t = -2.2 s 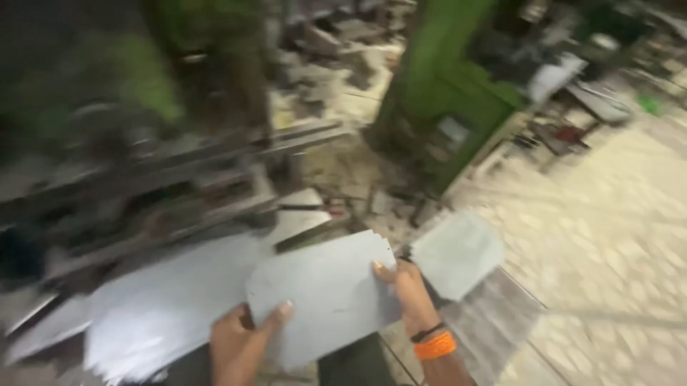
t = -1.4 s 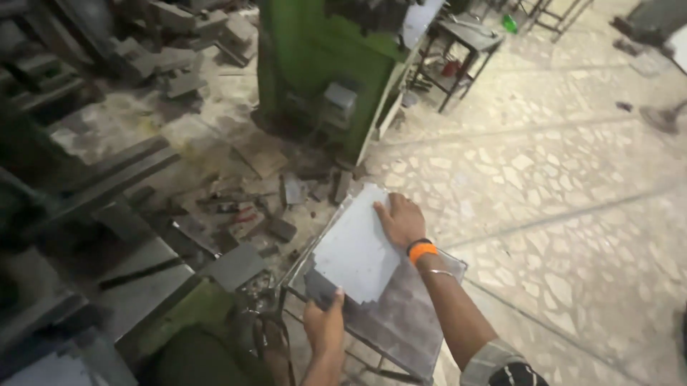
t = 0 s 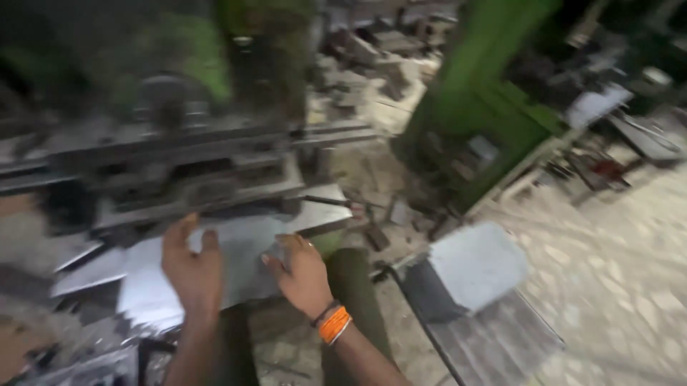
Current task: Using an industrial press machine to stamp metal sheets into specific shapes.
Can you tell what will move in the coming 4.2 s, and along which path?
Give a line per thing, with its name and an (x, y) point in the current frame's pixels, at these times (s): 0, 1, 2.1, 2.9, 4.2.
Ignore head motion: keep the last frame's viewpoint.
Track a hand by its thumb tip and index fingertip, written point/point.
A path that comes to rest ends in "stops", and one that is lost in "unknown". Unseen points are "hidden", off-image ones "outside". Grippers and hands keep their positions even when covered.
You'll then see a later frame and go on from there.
bunch of notched grey metal sheets: (223, 266) (219, 272) (219, 277) (214, 281) (212, 288)
left hand: (208, 232)/(194, 219) (145, 282)/(133, 292) (155, 290)/(149, 303) (148, 297)/(127, 300) (147, 298)/(127, 304)
right hand: (266, 258)/(274, 240) (259, 256)/(284, 253) (269, 259)/(288, 257) (274, 265)/(294, 259) (260, 282)/(280, 290)

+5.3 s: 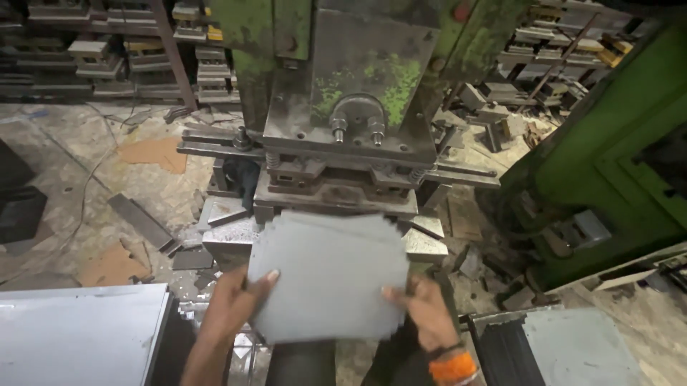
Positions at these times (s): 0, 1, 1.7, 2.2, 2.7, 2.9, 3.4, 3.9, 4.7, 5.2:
bunch of notched grey metal sheets: (327, 277) (335, 259) (331, 256) (385, 269) (574, 348) (608, 338) (573, 330) (560, 332) (560, 335) (579, 354)
left hand: (271, 278)/(267, 268) (303, 257)/(263, 218) (297, 245)/(278, 236) (337, 264)/(317, 273) (516, 339)/(509, 338) (557, 338)/(555, 341) (537, 345)/(515, 322) (545, 344)/(507, 337) (523, 330)/(501, 302) (405, 237)/(406, 225)
right hand: (385, 296)/(390, 278) (368, 254)/(393, 219) (370, 246)/(382, 232) (428, 267)/(427, 256) (626, 322)/(621, 346) (656, 311)/(652, 325) (596, 312)/(610, 321) (587, 316)/(591, 322) (582, 319)/(610, 314) (431, 261)/(426, 254)

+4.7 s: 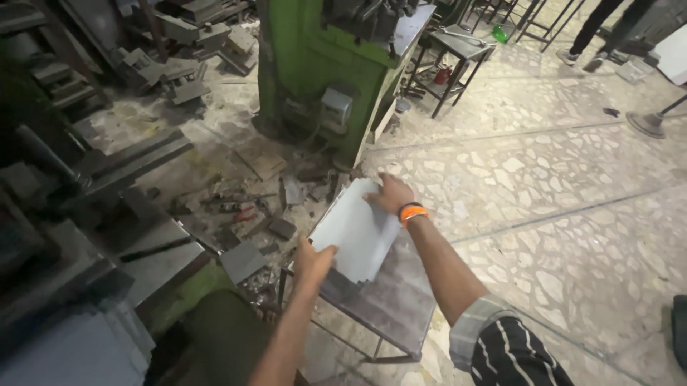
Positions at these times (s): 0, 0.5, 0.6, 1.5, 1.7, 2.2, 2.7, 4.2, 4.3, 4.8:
bunch of notched grey metal sheets: (355, 229) (366, 241) stops
bunch of notched grey metal sheets: (81, 352) (81, 352) (81, 352) (109, 384) (112, 385) outside (117, 382) outside (40, 377) (67, 382)
left hand: (334, 248)/(310, 237) (119, 316)/(114, 298) outside outside outside outside outside outside outside outside
right hand: (365, 197)/(380, 175) (177, 305)/(171, 299) (154, 337)/(145, 322) (143, 357)/(169, 311) (133, 349)/(172, 328) (102, 320)/(111, 318) (171, 348)/(192, 336) (121, 351)/(128, 319) (117, 337)/(114, 311) (154, 343)/(135, 296)

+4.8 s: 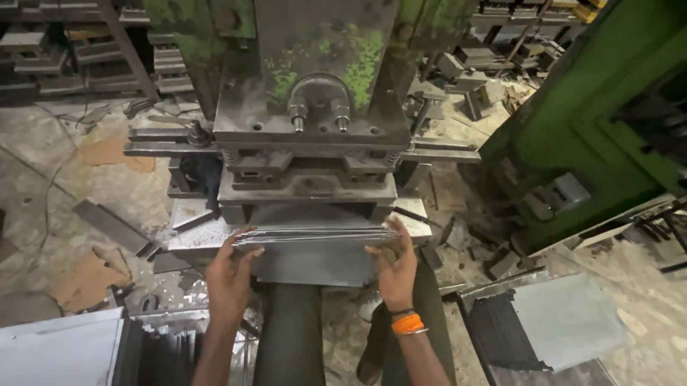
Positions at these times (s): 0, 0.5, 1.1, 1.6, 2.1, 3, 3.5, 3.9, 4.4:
bunch of notched grey metal sheets: (317, 236) (314, 235) (313, 244) (358, 261) (592, 333) (575, 323) stops
bunch of notched grey metal sheets: (313, 265) (313, 265) (313, 265) (313, 265) (313, 265) (313, 265) (299, 258) (284, 260) (269, 290)
left hand: (253, 258)/(252, 229) (264, 246)/(239, 210) (260, 243)/(247, 221) (303, 258)/(287, 252) (538, 333)/(533, 337) (485, 309)/(474, 289) (247, 253)/(251, 273) (258, 254)/(250, 260) (255, 274)/(252, 273)
right hand: (378, 256)/(395, 218) (359, 244)/(389, 204) (367, 236)/(374, 218) (415, 253)/(416, 249) (660, 313)/(655, 321) (559, 280)/(564, 277) (354, 260)/(359, 278) (380, 282)/(360, 258) (361, 285)/(387, 299)

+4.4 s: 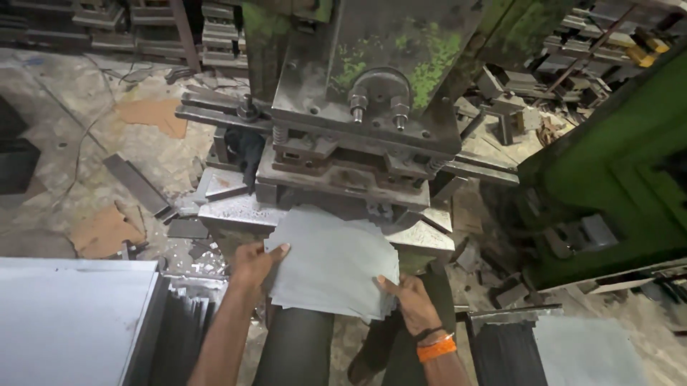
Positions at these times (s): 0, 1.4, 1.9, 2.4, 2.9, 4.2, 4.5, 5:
bunch of notched grey metal sheets: (333, 264) (342, 206) (402, 264) (649, 375) (593, 358) stops
left hand: (284, 252)/(279, 251) (302, 200)/(283, 189) (343, 256)/(333, 257) (592, 383)/(584, 377) (536, 372)/(540, 309) (332, 229)/(319, 196) (318, 217)/(296, 201) (330, 213)/(315, 216)
right hand: (384, 281)/(407, 300) (387, 219)/(399, 202) (452, 278)/(447, 268) outside (658, 365)/(652, 367) (366, 243)/(386, 215) (349, 215)/(376, 208) (350, 210)/(356, 215)

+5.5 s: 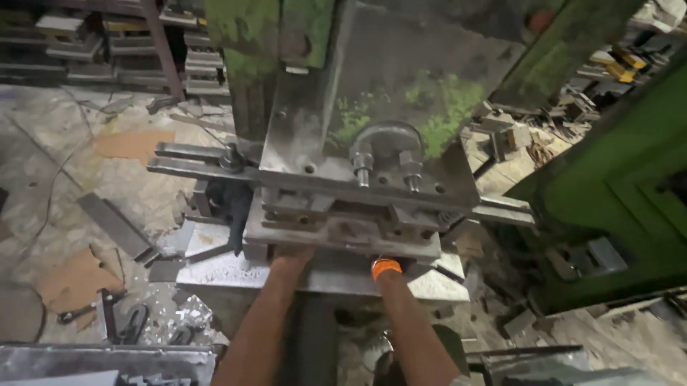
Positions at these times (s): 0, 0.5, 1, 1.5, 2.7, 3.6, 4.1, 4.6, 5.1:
plain rectangular metal sheet: (54, 380) (54, 380) (54, 380) (54, 380) (54, 380) (44, 352) (311, 258) (336, 229) hidden
left hand: (313, 226)/(300, 227) (309, 222)/(298, 223) (314, 225)/(303, 228) (321, 252)/(311, 242) (337, 313)/(337, 296) outside (197, 369)/(190, 342) (228, 303)/(260, 290) (306, 341)/(318, 329)
right hand: (352, 235)/(360, 235) (366, 240)/(375, 234) (361, 239)/(370, 228) (349, 255)/(358, 248) (342, 291)/(344, 281) outside/(123, 376) outside/(315, 371) (352, 290)/(354, 291) (336, 216)/(333, 211)

